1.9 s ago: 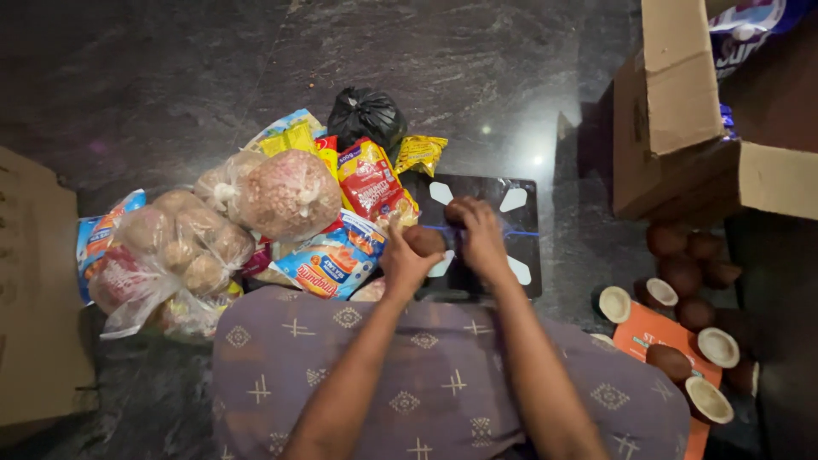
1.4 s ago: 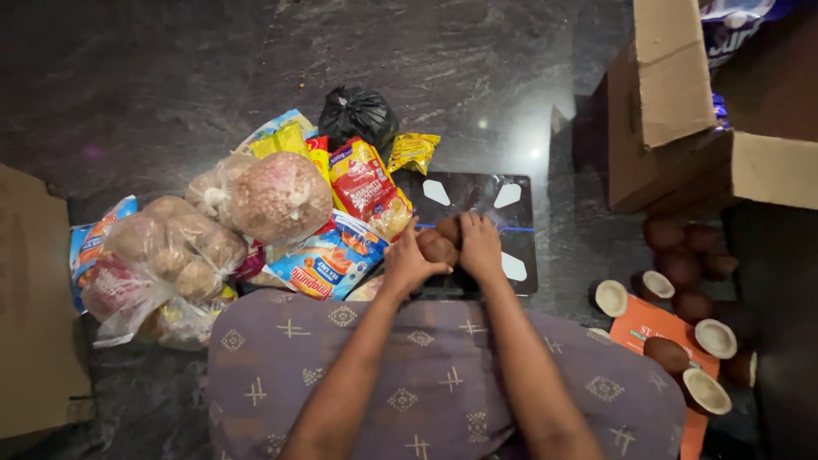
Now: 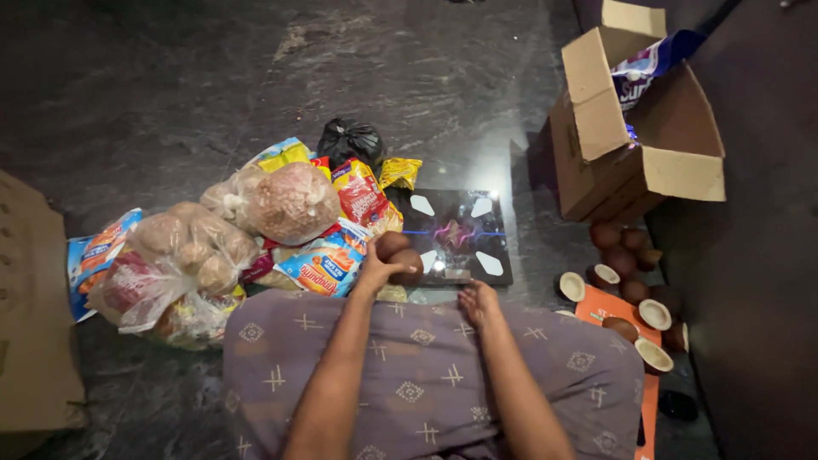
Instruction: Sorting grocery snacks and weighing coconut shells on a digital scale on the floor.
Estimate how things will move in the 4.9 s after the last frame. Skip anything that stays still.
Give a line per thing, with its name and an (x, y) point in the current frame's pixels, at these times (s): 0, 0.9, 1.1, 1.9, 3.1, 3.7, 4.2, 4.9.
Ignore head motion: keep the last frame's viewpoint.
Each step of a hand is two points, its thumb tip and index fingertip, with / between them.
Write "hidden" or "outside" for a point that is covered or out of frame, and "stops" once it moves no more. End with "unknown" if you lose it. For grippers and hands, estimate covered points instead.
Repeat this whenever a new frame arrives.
brown dried coconut half: hidden hidden hidden hidden (446, 244) (464, 244) (435, 241) (435, 241)
brown dried coconut half: (390, 247) (376, 246) (377, 247) (378, 242) (412, 242) (404, 238) (432, 251) (456, 235)
brown dried coconut half: (405, 264) (394, 261) (395, 262) (395, 256) (421, 266) (415, 260) (431, 280) (409, 256)
left hand: (413, 269)/(382, 234) (394, 258)/(369, 242) (393, 258)/(368, 242) (394, 253)/(369, 238) (419, 256)/(401, 240) (409, 250)/(391, 239) (438, 274)/(422, 241) (401, 247)/(388, 241)
right hand: (474, 279)/(468, 280) (478, 267)/(474, 266) (478, 269)/(476, 267) (472, 280)/(468, 278) (434, 258)/(453, 232) (462, 252)/(474, 229) (431, 264)/(433, 235) (446, 245)/(448, 224)

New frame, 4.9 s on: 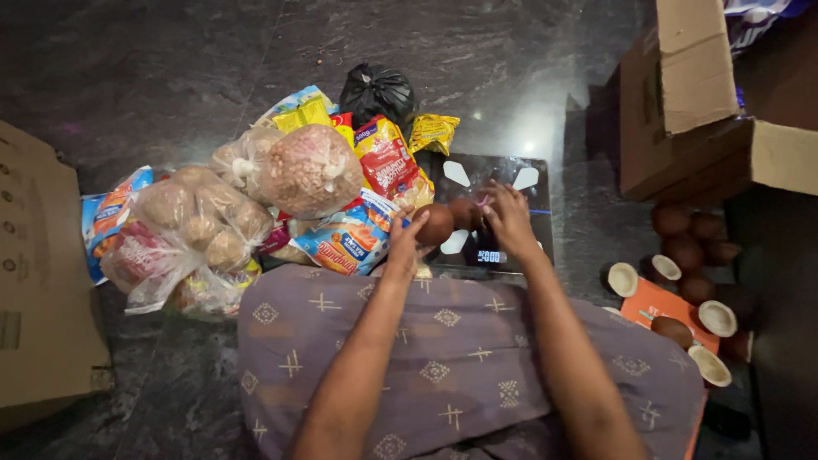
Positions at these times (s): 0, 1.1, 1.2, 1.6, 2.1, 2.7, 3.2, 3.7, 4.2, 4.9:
brown dried coconut half: (435, 224) (436, 218) (446, 218) (464, 214) (504, 201) stops
coconut half with white inside: (621, 279) (621, 279) (621, 279) (621, 279) (621, 279) (621, 279) (595, 274) (547, 229) (475, 215) (442, 226)
left hand: (426, 215)/(411, 205) (425, 219)/(423, 204) (430, 220)/(428, 205) (441, 223)/(433, 206) (439, 224)/(433, 209) (517, 270)/(521, 258) (583, 288)/(561, 259) (537, 254)/(522, 215) (472, 232)/(464, 195) (454, 243)/(442, 208)
right hand: (477, 215)/(481, 191) (492, 213)/(506, 181) (460, 234)/(466, 197) (469, 223)/(464, 193) (534, 218)/(532, 202) (619, 272)/(619, 262) (581, 269)/(585, 269) (539, 236)/(537, 213) (478, 220)/(482, 199) (545, 229)/(550, 214)

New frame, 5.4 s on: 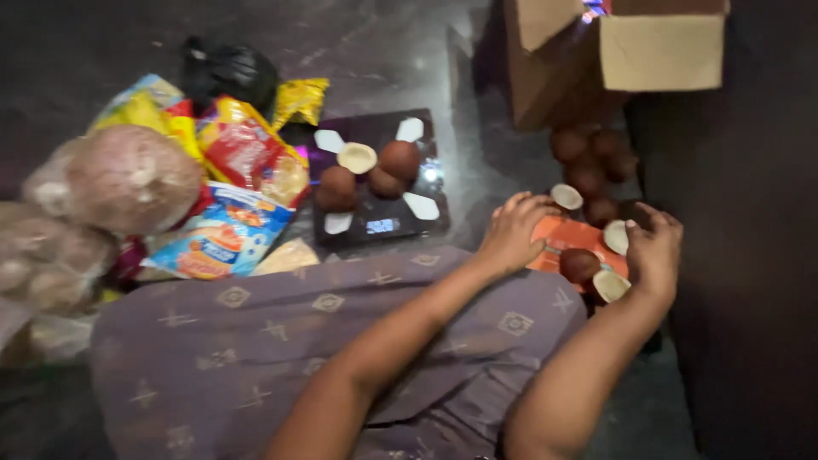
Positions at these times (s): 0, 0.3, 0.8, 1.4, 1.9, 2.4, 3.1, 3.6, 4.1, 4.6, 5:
brown dried coconut half: (357, 158) (357, 158) (357, 158) (357, 158) (357, 158) (357, 158) (357, 158) (357, 158) (371, 151) (443, 165) (492, 162)
brown dried coconut half: (385, 183) (385, 183) (385, 183) (385, 183) (385, 183) (385, 183) (385, 183) (385, 183) (393, 182) (460, 196) (515, 208)
brown dried coconut half: (399, 160) (399, 160) (399, 160) (399, 160) (399, 160) (399, 160) (399, 160) (399, 160) (404, 158) (442, 191) (475, 219)
coconut half with white inside: (336, 189) (336, 189) (336, 189) (336, 189) (336, 189) (336, 189) (336, 189) (336, 189) (372, 176) (417, 165) (459, 154)
small coconut half with white inside: (566, 197) (563, 189) (548, 191) (357, 203) (360, 201) (362, 201) (373, 209) (373, 209) (385, 209) (473, 206) (502, 243)
coconut half with white inside: (619, 236) (610, 224) (584, 237) (399, 206) (407, 198) (399, 213) (434, 181) (439, 177) (525, 183) stops
left hand: (543, 241)/(553, 211) (555, 219)/(571, 193) (547, 198)/(554, 191) (367, 217)/(362, 200) (349, 218)/(359, 210) (354, 223)/(354, 206) (352, 225)/(331, 200) (356, 222)/(337, 199) (395, 174)/(383, 150) (433, 173)/(429, 153) (382, 187)/(383, 162)
right hand: (622, 221)/(631, 203) (607, 226)/(614, 210) (558, 232)/(566, 225) (400, 208)/(411, 187) (421, 186)/(423, 168) (414, 213)/(424, 199) (444, 178)/(444, 175) (437, 178)/(442, 156) (389, 215)/(393, 152) (430, 165)/(448, 141) (330, 214)/(317, 192)

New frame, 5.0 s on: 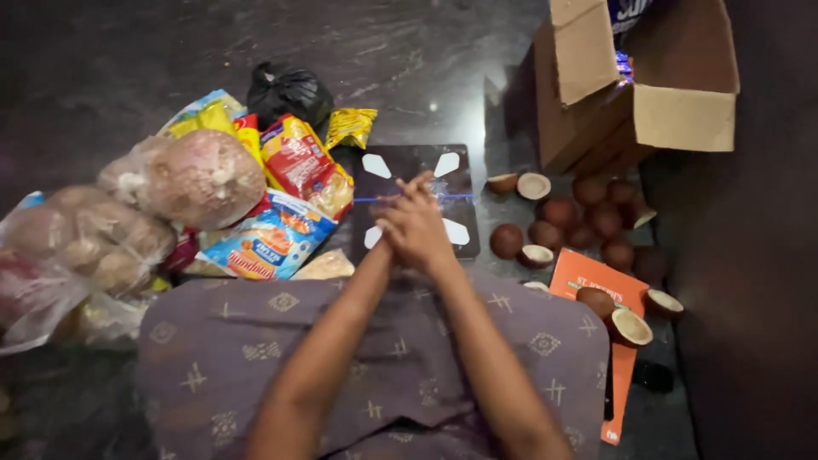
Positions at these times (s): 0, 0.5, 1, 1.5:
left hand: (425, 206)/(427, 183) (407, 223)/(406, 196) (329, 221)/(360, 192) (341, 207)/(369, 193)
right hand: (381, 223)/(372, 201) (455, 205)/(429, 180) (397, 259)/(390, 241) (413, 325)/(408, 300)

